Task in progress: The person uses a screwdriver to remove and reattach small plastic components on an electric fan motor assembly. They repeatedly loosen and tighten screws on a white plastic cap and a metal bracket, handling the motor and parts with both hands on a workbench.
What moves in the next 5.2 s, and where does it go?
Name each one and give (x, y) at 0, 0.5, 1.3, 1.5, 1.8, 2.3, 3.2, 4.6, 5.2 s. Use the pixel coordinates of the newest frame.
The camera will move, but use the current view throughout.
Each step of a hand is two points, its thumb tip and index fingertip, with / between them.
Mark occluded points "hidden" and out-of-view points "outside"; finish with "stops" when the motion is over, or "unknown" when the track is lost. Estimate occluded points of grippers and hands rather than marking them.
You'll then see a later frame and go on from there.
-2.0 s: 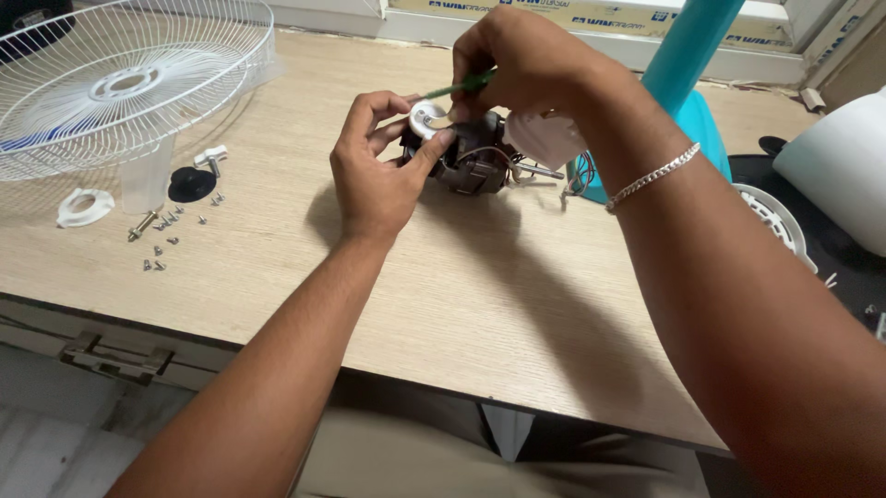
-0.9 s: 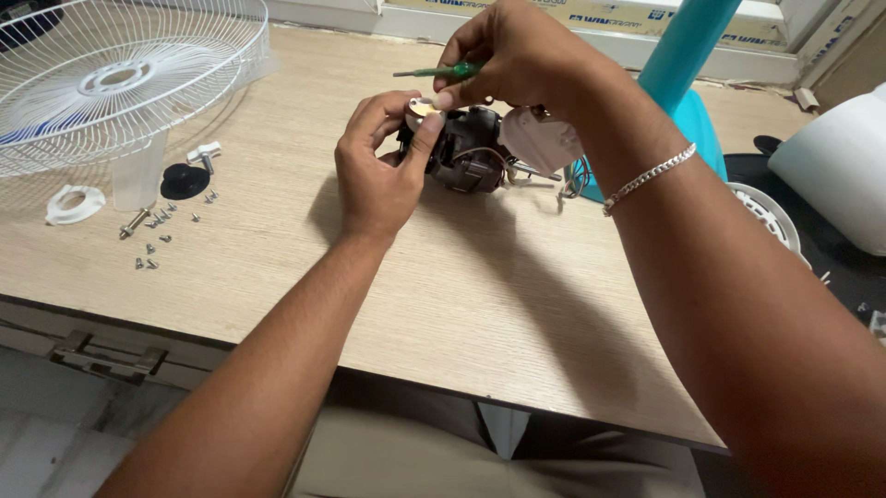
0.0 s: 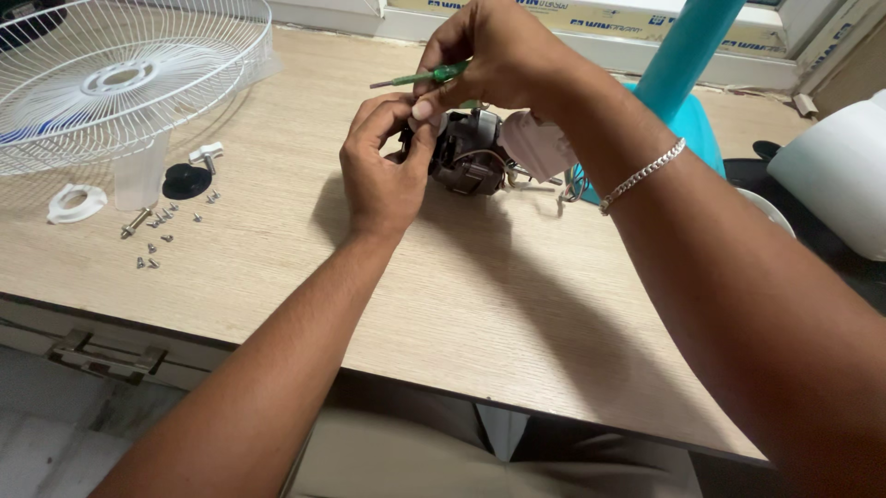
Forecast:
left hand: (431, 117)/(423, 112) (432, 116)/(424, 116) (431, 116)/(425, 115) (430, 119)/(424, 116) (430, 118)/(426, 114) (455, 124)/(409, 113) (445, 138)/(406, 98) (444, 133)/(388, 82) (434, 114)/(425, 96)
right hand: (419, 113)/(426, 96) (421, 116)/(433, 96) (420, 114)/(435, 94) (422, 114)/(436, 95) (422, 115)/(436, 95) (425, 104)/(436, 80) (432, 116)/(433, 96) (426, 111)/(442, 83) (434, 111)/(445, 84)

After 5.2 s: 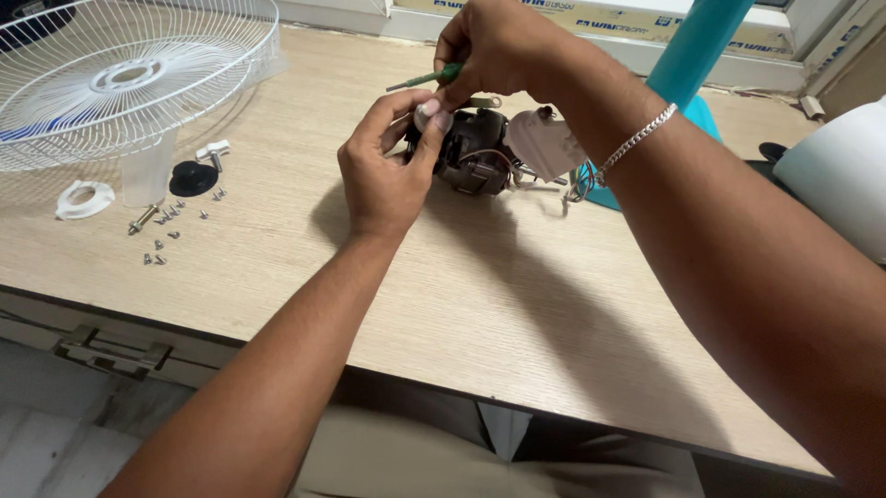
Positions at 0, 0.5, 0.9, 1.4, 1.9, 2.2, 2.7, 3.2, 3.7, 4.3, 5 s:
green screwdriver: (446, 73) (460, 59) (473, 50) (492, 37) (470, 39) (468, 38) (461, 41) (451, 46) stops
curved metal bracket: (473, 102) (461, 109) (456, 105) (453, 104) (453, 103) stops
right hand: (440, 112)/(452, 85) (429, 85)/(464, 78) (475, 11)/(490, 51) (484, 27)/(492, 31) (453, 50)/(464, 50) (450, 53)/(466, 49) (437, 46)/(455, 44) (453, 17)/(439, 11) (442, 29)/(440, 17) (452, 14)/(449, 14) (448, 18)/(443, 2)

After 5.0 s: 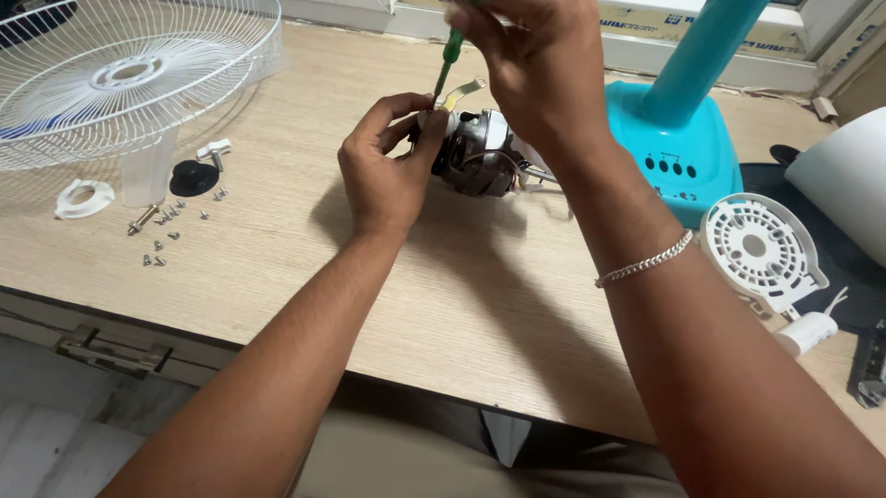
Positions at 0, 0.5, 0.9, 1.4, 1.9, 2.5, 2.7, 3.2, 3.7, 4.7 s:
green screwdriver: (453, 47) (453, 47) (451, 46) (449, 48) (444, 39) (465, 35) (453, 50) (449, 46) (518, 39) (544, 42)
curved metal bracket: (458, 94) (464, 94) (464, 100) (466, 101) (461, 106) (462, 109) (462, 110) (454, 112) (468, 105) (465, 106)
left hand: (441, 117)/(430, 103) (443, 116)/(432, 102) (441, 116)/(433, 101) (442, 117)/(430, 99) (455, 130)/(434, 106) stops
right hand: (453, 15)/outside (441, 21)/(453, 13) (426, 30)/(439, 6) (442, 10)/(445, 7) (432, 33)/(437, 24) (435, 40)/(471, 36) (445, 34)/(447, 2) (448, 17)/(442, 13) outside (504, 51)/(505, 66)

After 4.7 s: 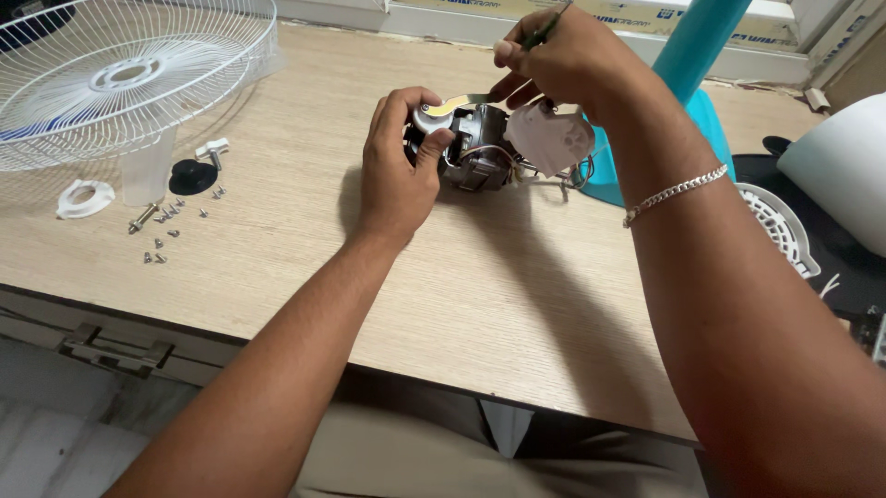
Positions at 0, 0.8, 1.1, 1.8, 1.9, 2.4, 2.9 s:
green screwdriver: (537, 36) (539, 45) (545, 42) (546, 49) (541, 52) (481, 76) (483, 77)
curved metal bracket: (460, 101) (462, 107) (462, 108) (464, 110) (465, 110) (456, 113) (454, 118)
right hand: (497, 45)/(499, 61) (486, 59)/(501, 78) (490, 59)/(505, 77) (492, 68)/(507, 87) (486, 82)/(504, 93) (477, 136)/(477, 99) (480, 136)/(483, 99)

